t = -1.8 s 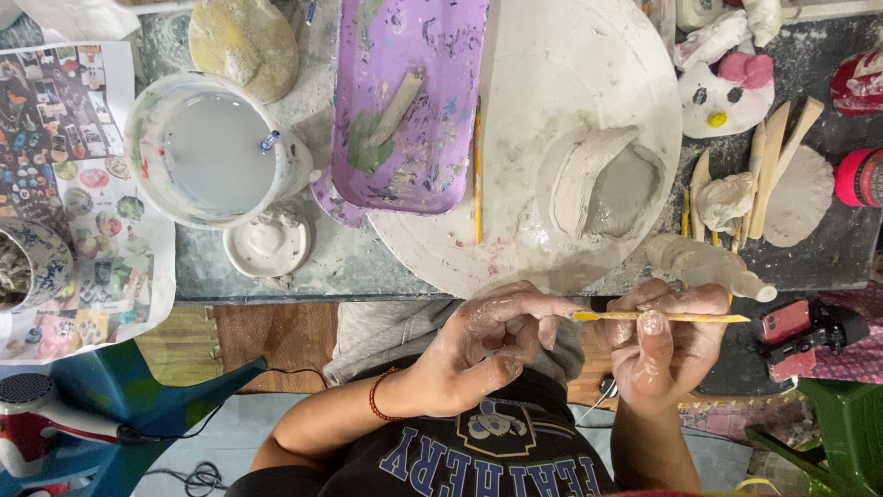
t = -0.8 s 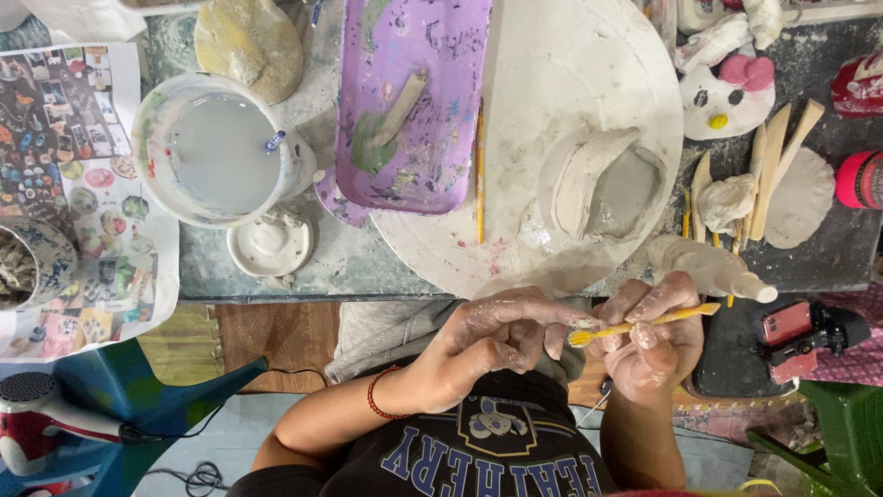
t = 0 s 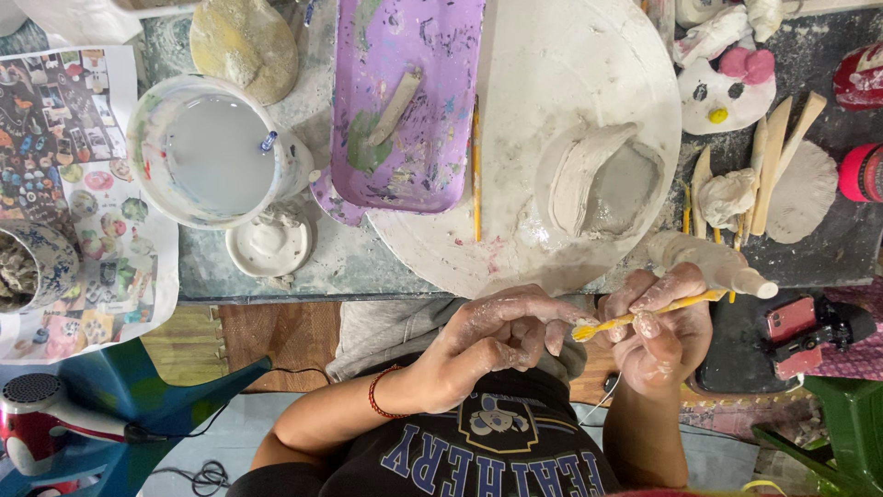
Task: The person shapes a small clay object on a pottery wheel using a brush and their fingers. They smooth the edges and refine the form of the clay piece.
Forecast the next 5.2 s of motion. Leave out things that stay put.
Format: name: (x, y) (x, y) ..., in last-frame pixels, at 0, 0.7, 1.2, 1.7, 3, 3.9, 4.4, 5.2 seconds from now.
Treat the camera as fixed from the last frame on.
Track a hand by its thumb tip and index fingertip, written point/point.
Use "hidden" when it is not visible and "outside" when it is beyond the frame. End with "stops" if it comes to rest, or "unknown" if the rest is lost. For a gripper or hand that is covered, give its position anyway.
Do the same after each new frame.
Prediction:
yellow sculpting tool: (648, 313) (641, 313) (627, 302) (641, 302) (668, 304) (618, 327) (583, 344) (575, 343)
left hand: (503, 358)/(574, 316) (503, 345)/(573, 304) (504, 349)/(574, 315) (527, 315)/(542, 311) (523, 369)/(522, 338) (529, 331)/(528, 306) (531, 284)/(548, 259) (561, 226)/(585, 198)
right hand: (646, 316)/(651, 307) (645, 307)/(635, 306) (640, 294)/(629, 292) (651, 296)/(642, 303) (672, 301)/(672, 299) (606, 324)/(623, 315) (567, 343)/(591, 333) (563, 343)/(571, 328)

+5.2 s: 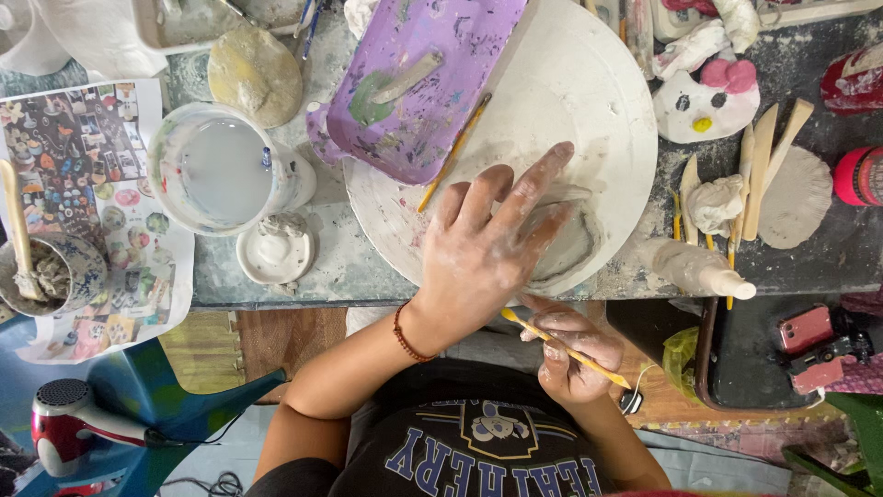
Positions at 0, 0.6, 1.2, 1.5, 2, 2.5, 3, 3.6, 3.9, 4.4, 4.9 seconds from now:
yellow sculpting tool: (566, 348) (634, 317) (590, 302) (600, 271) (618, 261) (638, 251) (634, 250) (623, 240) (615, 234) (622, 238) (610, 220)
left hand: (541, 232)/(561, 205) (497, 269)/(507, 196) (513, 323)/(514, 310) (526, 313)/(515, 306) (534, 313)/(518, 304) (536, 322)/(524, 305) (543, 334)/(535, 306) (557, 336)/(555, 310) (561, 335)/(562, 310) (571, 321)/(576, 298) (563, 324)/(579, 285)
right hand: (553, 348)/(561, 333) (626, 320)/(657, 312) (586, 310)/(598, 301) (598, 278)/(610, 272) (617, 265)/(626, 257) (636, 261)/(648, 245) (631, 264)/(646, 246) (626, 257)/(644, 246) (613, 247)/(633, 232) (620, 250)/(638, 232) (616, 229)/(629, 218)

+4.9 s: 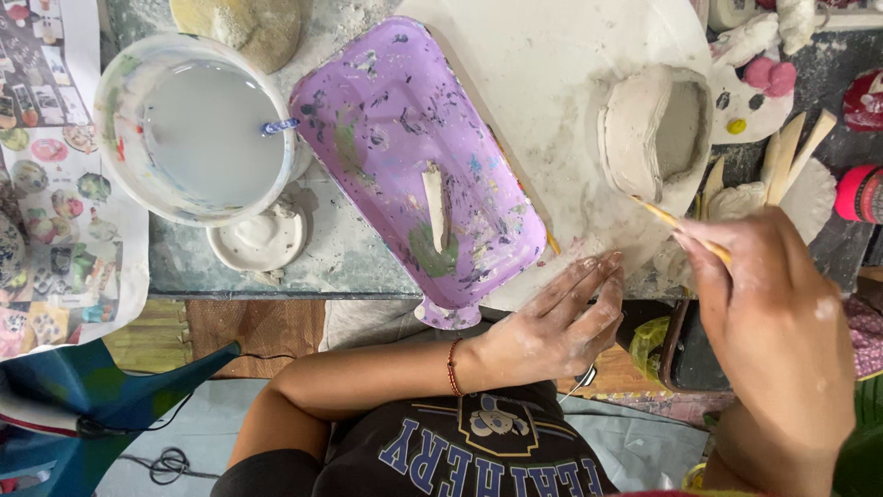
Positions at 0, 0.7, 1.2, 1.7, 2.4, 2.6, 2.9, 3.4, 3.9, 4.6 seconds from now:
yellow sculpting tool: (682, 228) (682, 207) (664, 211) (678, 205) (659, 195) (661, 209) (666, 208) (644, 187) stops
round white pottery wheel: (538, 134) (538, 134) (537, 136) (541, 133) (543, 130) (543, 128) (543, 129) (550, 122) (557, 123) (560, 120)
left hand: (589, 325)/(613, 287) (617, 313)/(634, 260) (614, 303)/(633, 257) (619, 312)/(638, 257) (621, 324)/(644, 263) (617, 324)/(641, 261) (621, 320)/(644, 257) (647, 310)/(672, 251) (657, 308)/(678, 248) (652, 313)/(679, 248)
right hand: (685, 238)/(708, 228) (682, 223)/(709, 213) (664, 228)/(694, 219) (678, 218)/(711, 208) (666, 214)/(703, 223) (664, 222)/(696, 226) (665, 210)/(697, 224) (653, 207)/(676, 205) (660, 193)/(682, 201) (656, 197)/(680, 204)

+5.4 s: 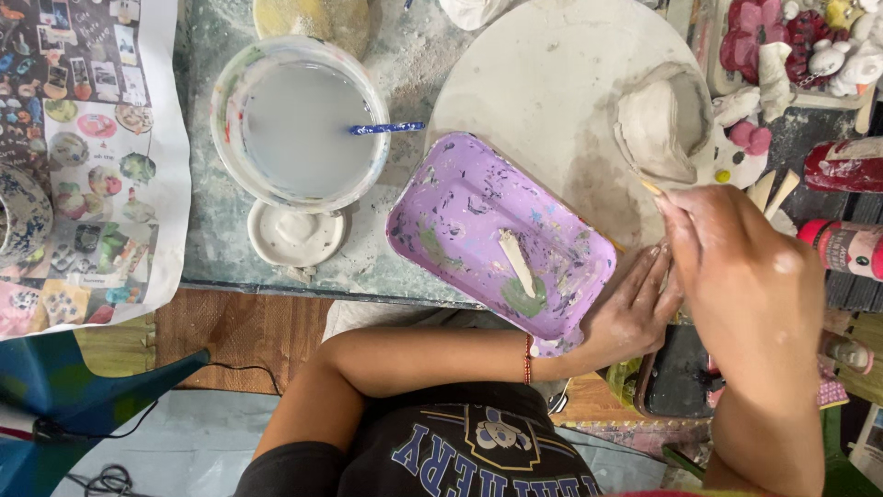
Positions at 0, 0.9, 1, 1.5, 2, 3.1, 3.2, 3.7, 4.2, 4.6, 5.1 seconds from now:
yellow sculpting tool: (655, 192) (647, 170) (653, 172) (639, 167) (648, 168) (651, 185) (655, 179) (668, 176) (637, 152) (641, 149) (648, 140)
right hand: (667, 210)/(690, 211) (663, 189)/(681, 183) (666, 190)/(686, 191) (653, 188)/(673, 186) (662, 189)/(682, 193) (665, 203)/(687, 201) (668, 193)/(693, 198) (672, 178)/(698, 176) (653, 172)/(678, 176) (651, 157)/(676, 161) (656, 146)/(683, 146)

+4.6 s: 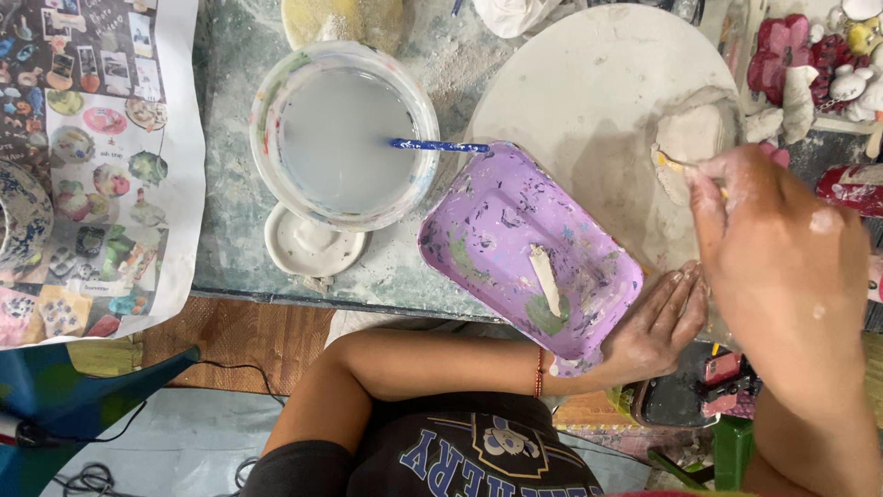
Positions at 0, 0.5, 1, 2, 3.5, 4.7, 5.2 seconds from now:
yellow sculpting tool: (684, 168) (694, 160) (677, 158) (686, 174) (691, 157) (727, 338) (677, 364)
round white pottery wheel: (603, 156) (605, 156) (605, 155) (606, 154) (605, 158) (571, 177) (594, 182)
left hand: (653, 319)/(692, 278) (651, 315)/(691, 282) (667, 306)/(693, 279) (666, 298)/(692, 276) (660, 291)/(681, 276) (604, 366)/(607, 342) (541, 358)/(545, 353)
right hand: (694, 178)/(720, 185) (702, 168)/(732, 170) (691, 169)/(723, 176) (689, 169)/(719, 173) (701, 159)/(729, 161) (726, 357)/(738, 342) (656, 367)/(669, 347)

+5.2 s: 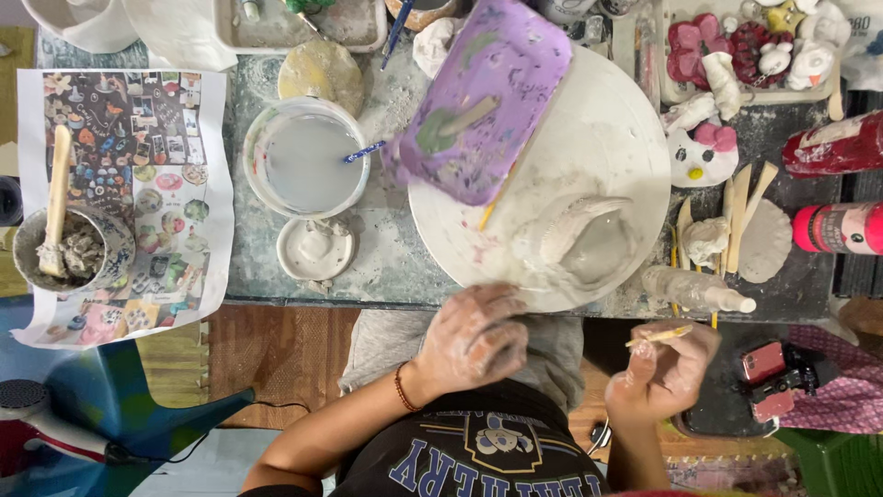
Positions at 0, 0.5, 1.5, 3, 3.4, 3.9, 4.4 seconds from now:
yellow sculpting tool: (660, 337) (629, 301) (587, 309) (619, 185) stops
short clay strip: (468, 116) (468, 116) (468, 116) hidden (611, 255) (540, 186) (521, 172)
left hand: (524, 343)/(514, 329) (495, 311)/(488, 300) (491, 287)/(480, 251) (514, 185)/(518, 162) (575, 266)/(590, 233) (517, 204)/(519, 180) (492, 246)/(503, 213)
right hand: (645, 346)/(660, 327) (636, 331)/(648, 315) (605, 339)/(620, 342) (623, 254)/(658, 232) (614, 265)/(631, 256) (638, 265)/(648, 256) (596, 303)/(601, 295)

